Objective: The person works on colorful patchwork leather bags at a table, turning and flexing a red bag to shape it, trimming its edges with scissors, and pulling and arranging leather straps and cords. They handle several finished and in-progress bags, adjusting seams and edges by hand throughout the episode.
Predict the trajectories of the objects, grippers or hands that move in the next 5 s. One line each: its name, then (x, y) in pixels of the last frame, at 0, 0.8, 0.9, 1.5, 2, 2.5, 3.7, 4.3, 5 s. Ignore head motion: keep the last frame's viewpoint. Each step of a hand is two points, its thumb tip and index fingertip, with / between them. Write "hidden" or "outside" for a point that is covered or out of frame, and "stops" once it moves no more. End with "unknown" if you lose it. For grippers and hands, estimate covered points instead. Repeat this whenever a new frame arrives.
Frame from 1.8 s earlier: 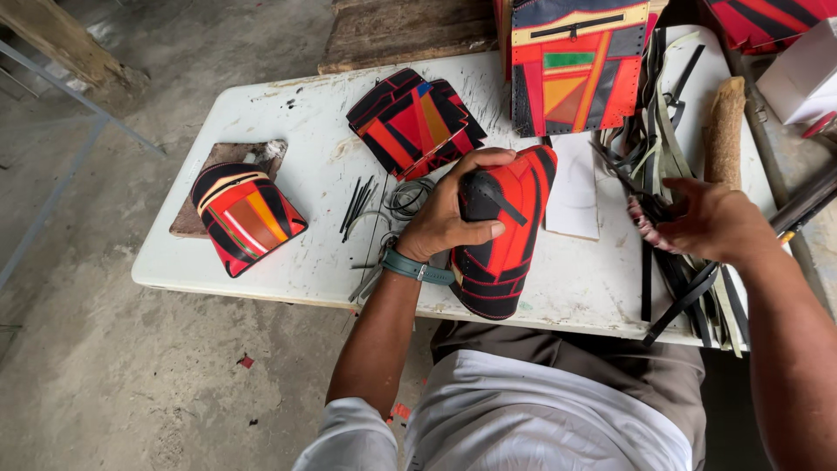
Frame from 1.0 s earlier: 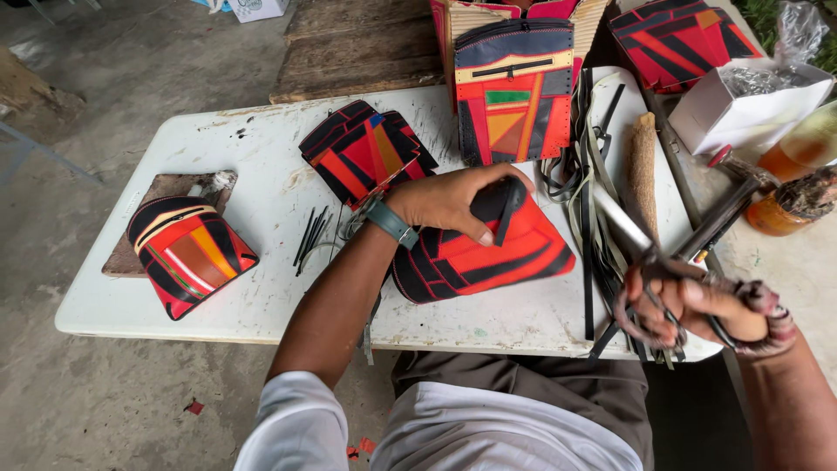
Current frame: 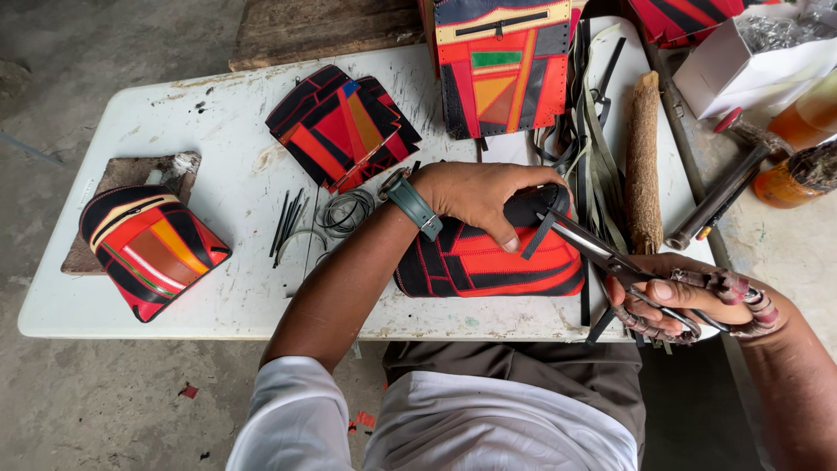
red and black patchwork leather bag: (493, 251) (492, 258) (483, 248) (407, 269) (430, 284) (454, 272) (476, 371) (476, 406) (490, 346)
large scissors with wrapped handle: (637, 275) (643, 282) (645, 279) (592, 259) (579, 267) stops
left hand: (506, 255)/(565, 208) (508, 259)/(564, 203) (500, 242)/(540, 180) (382, 270)/(343, 203) (381, 275)/(368, 224) (365, 263)/(375, 241) (464, 390)/(521, 367) (461, 430)/(512, 424) (482, 350)/(511, 290)
right hand: (653, 289)/(617, 302) (656, 303)/(630, 308) (661, 303)/(633, 305) (598, 277)/(589, 251) (543, 274)/(554, 258) (543, 288)/(537, 286) (535, 429)/(558, 346) outside/(556, 419) (814, 422)/(820, 415)

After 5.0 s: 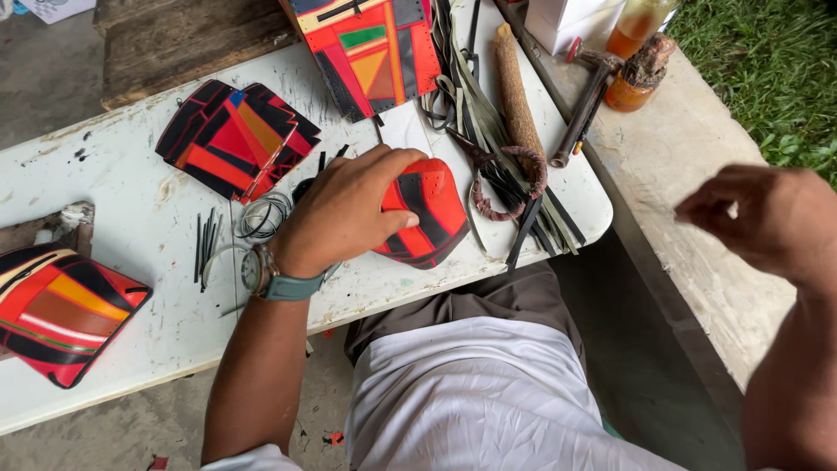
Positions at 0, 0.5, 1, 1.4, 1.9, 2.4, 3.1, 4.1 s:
red and black patchwork leather bag: (416, 212) (405, 210) (386, 211) (413, 187) (398, 158) (381, 171) stops
short black and gray leather strip: hidden hidden hidden hidden (286, 303) (286, 303) (285, 303) (344, 258)
left hand: (412, 221)/(420, 158) (414, 222)/(417, 147) (406, 179)/(388, 162) (385, 169)/(363, 114) (200, 262)/(199, 264) (238, 253)/(225, 251) (266, 290)/(262, 289) (255, 254)/(259, 268)
right hand: (685, 215)/(688, 210) (545, 211)/(543, 182) (425, 271)/(437, 198) (427, 212)/(451, 171) (419, 214)/(448, 169) (398, 235)/(416, 186) (344, 299)/(347, 284) (334, 256)/(331, 249)

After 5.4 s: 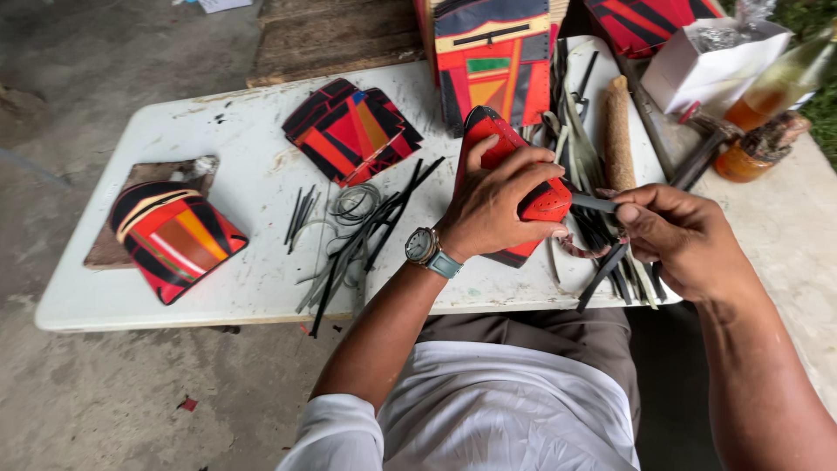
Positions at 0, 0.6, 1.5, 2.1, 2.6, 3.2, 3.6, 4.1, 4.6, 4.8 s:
red and black patchwork leather bag: (510, 183) (529, 169) (540, 170) (525, 176) (521, 181) (466, 201) (461, 204) (456, 207) (452, 204) (452, 199)
short black and gray leather strip: (595, 203) (591, 178) (608, 177) (596, 189) (582, 199) (500, 249) (471, 255) (460, 264) (460, 258) (458, 257)
left hand: (560, 237)/(559, 169) (572, 212)/(591, 134) (576, 173)/(570, 183) (562, 190)/(582, 147) (550, 203)/(574, 165) (479, 257)/(484, 223) (459, 269)/(459, 229) (461, 264)/(456, 223) (466, 267)/(462, 229) (469, 263)/(466, 226)
right hand: (619, 217)/(611, 212) (607, 173)/(607, 173) (624, 171)/(621, 172) (626, 190)/(615, 180) (610, 191)/(601, 184) (525, 243)/(522, 237) (490, 240)/(493, 231) (488, 257)/(489, 246) (479, 244)/(485, 234) (475, 246)/(482, 233)

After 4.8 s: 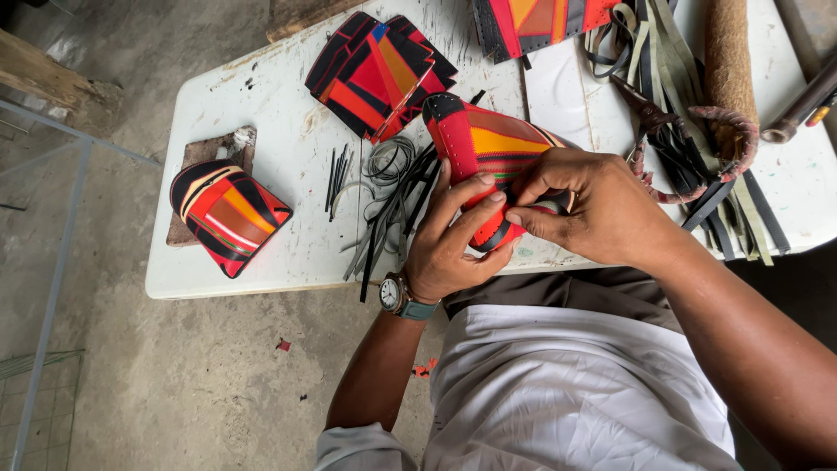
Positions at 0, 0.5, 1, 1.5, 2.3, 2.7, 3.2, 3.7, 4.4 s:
red and black patchwork leather bag: (487, 160) (560, 128) (605, 119) (567, 116) (494, 166) (522, 93) (504, 122) (484, 132) (499, 111)
large scissors with wrapped handle: (660, 127) (660, 127) (660, 127) (660, 131) (730, 107) (604, 226) (568, 237) (541, 238) (573, 219)
short black and gray leather strip: (498, 234) (574, 193) (622, 129) (593, 61) (525, 135) (522, 93) (503, 152) (480, 169) (479, 160)
left hand: (512, 242)/(503, 200) (599, 213)/(592, 105) (659, 164)/(680, 59) (598, 116)/(603, 30) (501, 140)/(528, 69) (533, 119)/(492, 52) (512, 188)/(474, 113) (503, 186)/(443, 137) (515, 171)/(461, 114)
right hand: (516, 226)/(525, 206) (592, 176)/(596, 149) (636, 122)/(655, 84) (673, 139)/(713, 93) (697, 126)/(687, 82) (595, 242)/(600, 217) (562, 268)/(571, 231) (536, 265)/(547, 224) (567, 225)/(564, 216)

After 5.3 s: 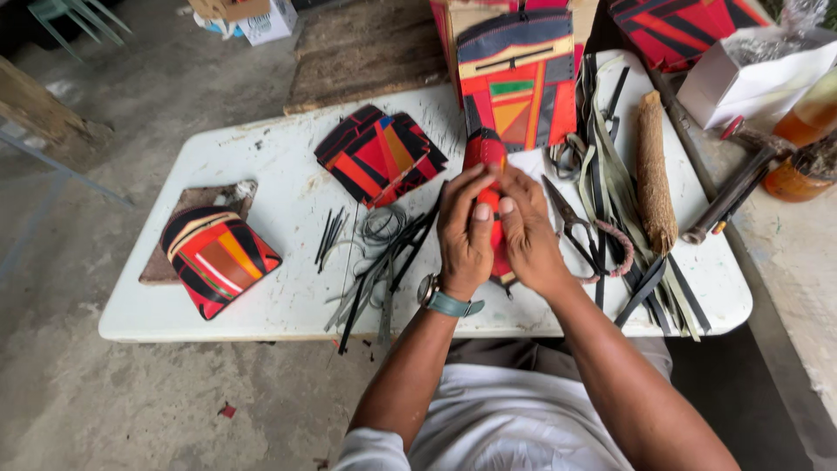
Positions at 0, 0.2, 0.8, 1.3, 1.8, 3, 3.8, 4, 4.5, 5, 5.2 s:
red and black patchwork leather bag: (490, 203) (497, 200) (503, 192) (514, 195) (511, 214) hidden (482, 349) (486, 359) (486, 360) (542, 357) (514, 339)
short black and gray leather strip: (492, 213) (496, 208) (512, 202) (524, 196) (525, 210) hidden hidden hidden hidden hidden hidden
left hand: (482, 205)/(488, 178) (474, 189)/(499, 167) (498, 183)/(515, 165) (499, 183)/(516, 152) (507, 206)/(506, 172) unknown
right hand: (501, 206)/(495, 173) (519, 194)/(519, 164) (516, 191)/(498, 166) (543, 197)/(540, 165) (562, 200)/(578, 160) (696, 207)/(599, 185) (578, 255)/(537, 234) (613, 238)/(573, 217) (577, 248)/(555, 216) (539, 233)/(525, 210) (599, 225)/(531, 236)

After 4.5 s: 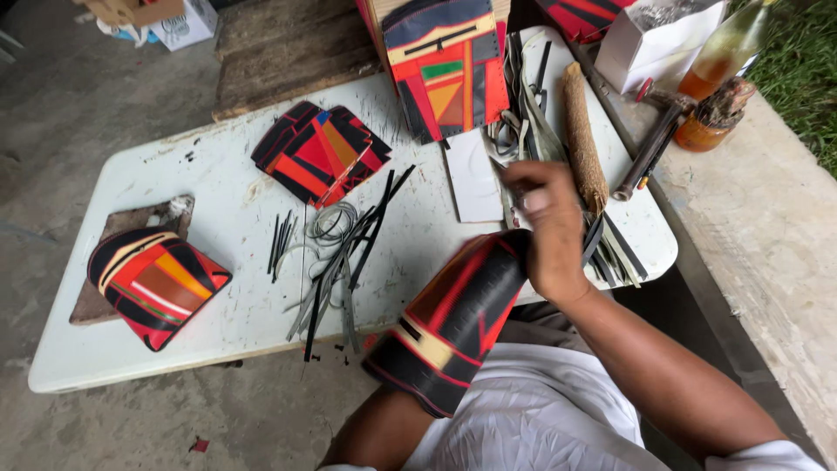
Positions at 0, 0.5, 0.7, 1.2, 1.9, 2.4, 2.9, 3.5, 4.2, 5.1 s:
red and black patchwork leather bag: (451, 321) (503, 310) (475, 296) (453, 315) (461, 327) (454, 318) (454, 294) (451, 229) (458, 226) (446, 262)
right hand: (522, 198)/(499, 173) (485, 190)/(471, 172) (538, 173)/(479, 196) (517, 221)/(497, 174) (619, 170)/(548, 127) (529, 230)/(494, 181) (521, 248)/(495, 222) (519, 214)/(488, 225) (539, 207)/(492, 226) (590, 207)/(601, 187)

